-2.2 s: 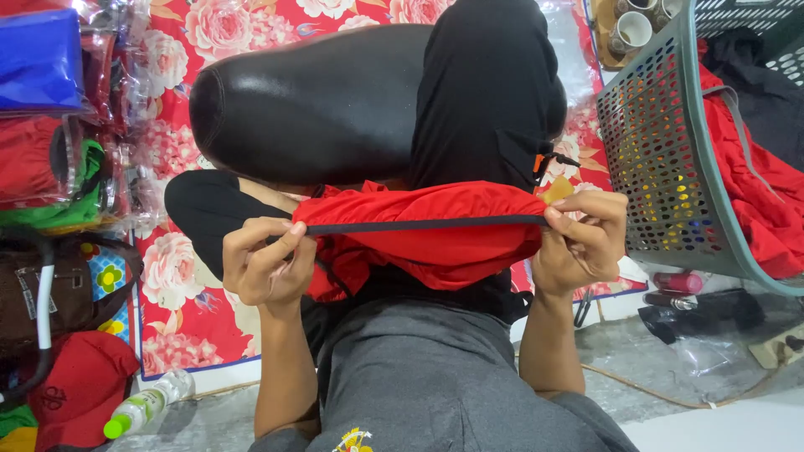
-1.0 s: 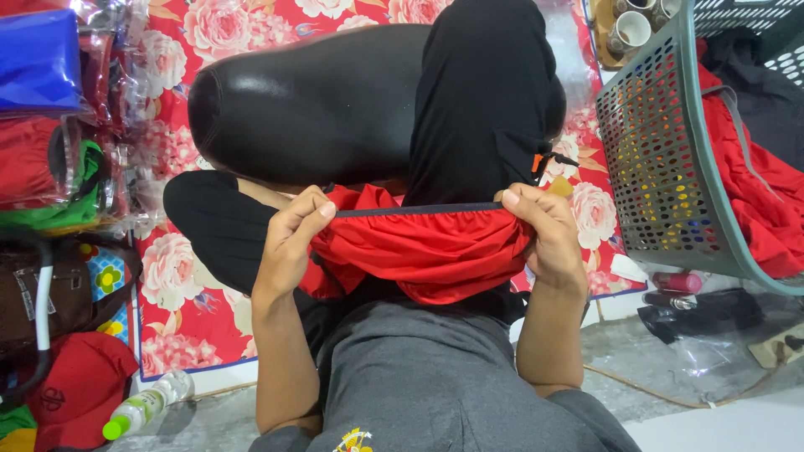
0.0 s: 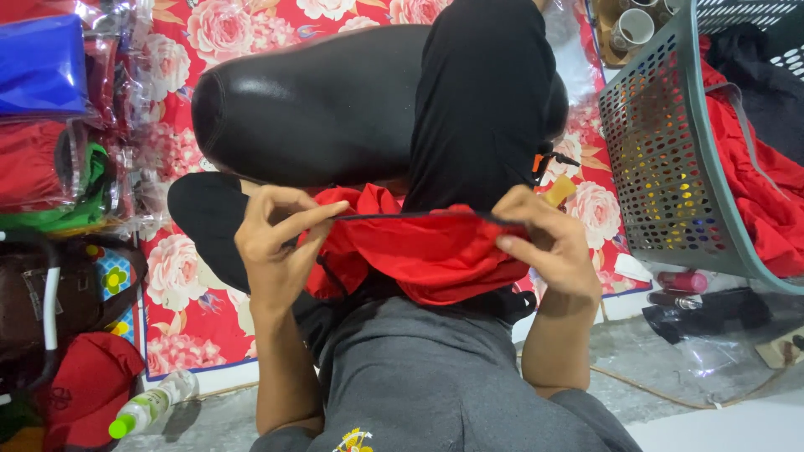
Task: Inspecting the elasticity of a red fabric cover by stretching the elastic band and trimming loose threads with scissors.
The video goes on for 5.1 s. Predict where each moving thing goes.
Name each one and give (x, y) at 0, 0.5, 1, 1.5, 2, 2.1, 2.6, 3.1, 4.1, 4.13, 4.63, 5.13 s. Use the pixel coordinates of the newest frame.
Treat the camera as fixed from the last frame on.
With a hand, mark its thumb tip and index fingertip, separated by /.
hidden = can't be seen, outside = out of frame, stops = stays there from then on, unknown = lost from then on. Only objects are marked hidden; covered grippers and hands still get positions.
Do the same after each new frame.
red fabric cover with dark elastic band: (417, 247) (412, 229) (428, 225) (420, 219) (414, 225) (411, 222) (388, 220) (377, 222) (366, 227) (366, 227) (423, 215) (457, 312)
left hand: (329, 209)/(337, 202) (289, 208)/(315, 207) (336, 228)/(337, 207) (437, 226)/(437, 228) (379, 214)/(381, 228) (370, 212)/(374, 225) (395, 242)/(378, 259) (366, 253)/(345, 273) (272, 191)/(257, 192) (272, 193)/(257, 195) (331, 236)/(329, 239) (380, 339)/(364, 329)
right hand: (491, 241)/(492, 224) (526, 201)/(529, 229) (519, 192)/(532, 205) (474, 207)/(487, 218) (439, 213)/(467, 225) (444, 221)/(458, 241) (405, 229)/(442, 212) (427, 233)/(427, 200) (450, 290)/(449, 259) (459, 273)/(460, 248) (541, 202)/(548, 193) (722, 372)/(750, 373)

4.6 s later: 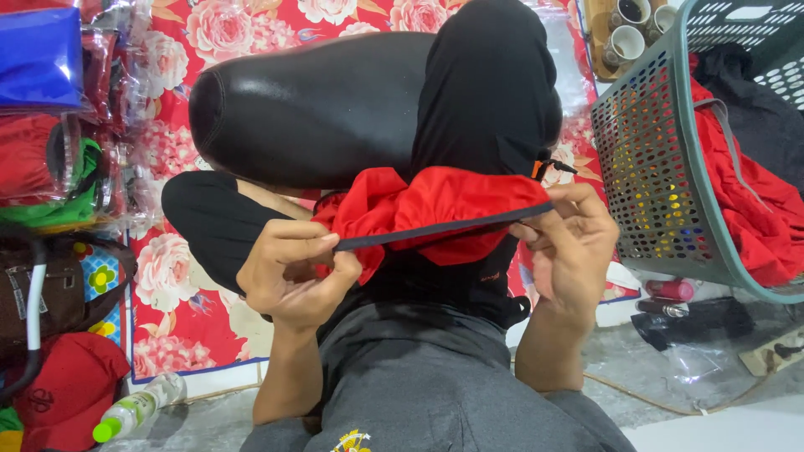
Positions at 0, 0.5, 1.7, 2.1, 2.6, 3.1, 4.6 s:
red fabric cover with dark elastic band: (427, 216) (458, 312) (438, 273) (436, 272) (424, 258) (426, 256) (410, 265)
left hand: (336, 234)/(335, 237) (386, 336)/(370, 326) (371, 239)/(376, 228) (374, 215)/(384, 214) (321, 221)/(328, 229) (329, 214)/(338, 222) (371, 194)/(382, 192)
right hand: (540, 206)/(548, 197) (712, 373)/(738, 375) (512, 218)/(496, 217) (503, 220)/(496, 211) (541, 223)/(526, 248) (535, 216)/(529, 244) (473, 278)/(457, 243)

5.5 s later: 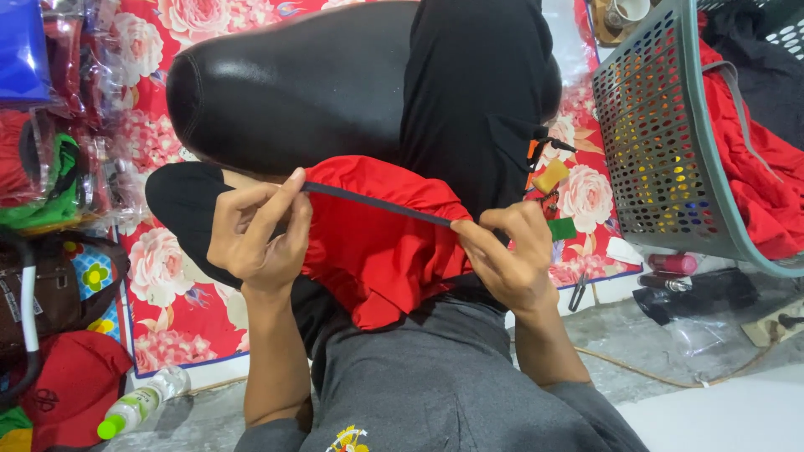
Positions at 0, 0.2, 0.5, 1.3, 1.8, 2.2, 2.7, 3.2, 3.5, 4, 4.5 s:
red fabric cover with dark elastic band: (381, 241) (381, 242) (380, 241) (402, 235) (399, 235) (392, 244) (396, 243) (393, 241) (394, 245) (383, 231) (399, 235)
left hand: (291, 179)/(297, 172) (287, 182)/(296, 174) (285, 184)/(293, 179) (267, 225)/(275, 225) (266, 226)/(276, 227) (324, 226)/(329, 228) (302, 208)/(313, 231) (293, 205)/(307, 223) (316, 229)/(324, 228) (275, 222)/(298, 201) (390, 203)/(398, 201)
right hand: (464, 218)/(457, 226) (461, 216)/(456, 214) (464, 230)/(460, 227) (520, 223)/(527, 233) (526, 216)/(529, 231) (475, 225)/(469, 224) (499, 200)/(498, 216) (500, 200)/(495, 211) (487, 231)/(477, 226) (501, 215)/(499, 218) (458, 216)/(473, 222)

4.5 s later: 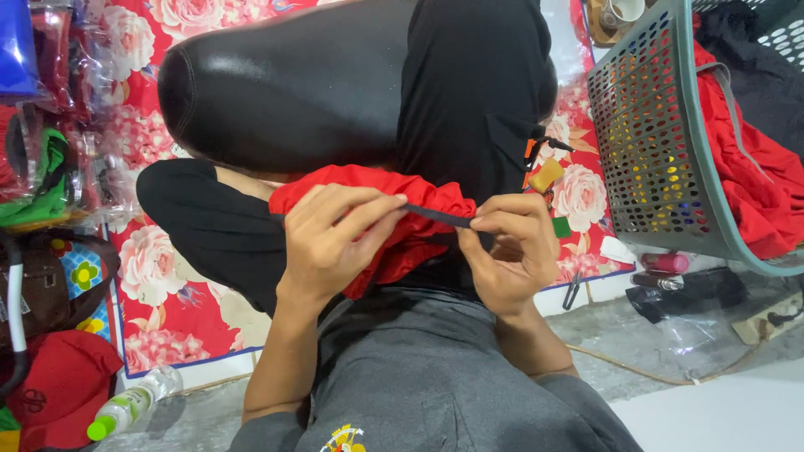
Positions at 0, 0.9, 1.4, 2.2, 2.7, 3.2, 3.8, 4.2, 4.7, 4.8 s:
red fabric cover with dark elastic band: (400, 232) (360, 200) (424, 240) (407, 248) (394, 258) stops
left hand: (391, 200)/(398, 197) (333, 208)/(327, 202) (269, 343)/(233, 330) (311, 200)/(306, 199) (328, 209)/(325, 208) (328, 200)/(330, 195) (323, 187)/(322, 195) (328, 194)/(327, 198) (309, 222)/(323, 218) (289, 215)/(302, 214)
right hand: (459, 213)/(474, 219) (406, 204)/(415, 187) (530, 269)/(544, 280) (531, 204)/(495, 208) (436, 233)/(444, 234) (460, 217)/(450, 243) (480, 210)/(456, 229) (475, 218)/(461, 245) (466, 211)/(460, 220) (467, 204)/(462, 216)

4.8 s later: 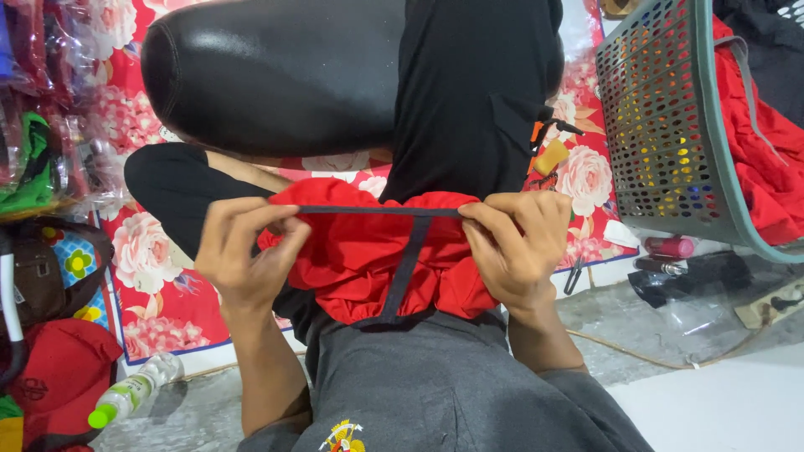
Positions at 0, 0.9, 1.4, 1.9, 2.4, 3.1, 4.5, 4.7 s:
red fabric cover with dark elastic band: (389, 251) (402, 253) (396, 246) (402, 240) (399, 262) (405, 254) (384, 247) (377, 244)
left hand: (279, 207)/(292, 207) (370, 206)/(375, 221) (315, 205)/(325, 218) (310, 207)/(319, 222) (356, 231)/(357, 250) (325, 197)/(328, 233) (352, 205)/(366, 219) (292, 208)/(300, 213)
right hand: (467, 195)/(462, 208) (479, 207)/(467, 227) (486, 203)/(480, 218) (503, 185)/(503, 198) (463, 229)/(462, 250) (483, 200)/(483, 222) (444, 232)/(451, 241) (464, 217)/(460, 228)

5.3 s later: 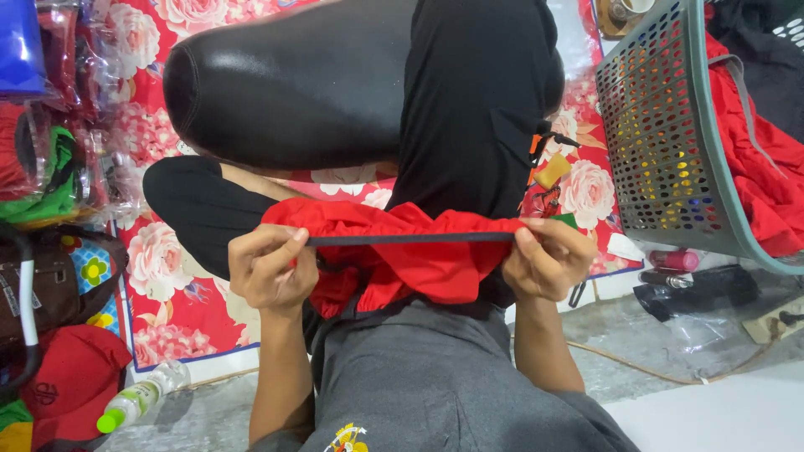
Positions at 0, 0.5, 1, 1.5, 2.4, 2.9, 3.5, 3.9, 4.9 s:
red fabric cover with dark elastic band: (400, 254) (410, 248) (410, 252) (408, 254) (410, 250) (409, 250) (411, 253) (384, 244) (415, 245)
left hand: (292, 221)/(306, 230) (271, 216)/(289, 222) (362, 231)/(369, 213) (329, 208)/(325, 238) (334, 202)/(335, 219) (304, 204)/(321, 197) (417, 239)/(423, 228) (317, 206)/(328, 213) (319, 205)/(326, 218)
right hand: (524, 231)/(518, 233) (570, 230)/(560, 223) (492, 216)/(492, 204) (509, 201)/(501, 220) (513, 197)/(503, 205) (507, 200)/(505, 201) (466, 225)/(492, 253) (455, 219)/(457, 234) (523, 212)/(526, 221)

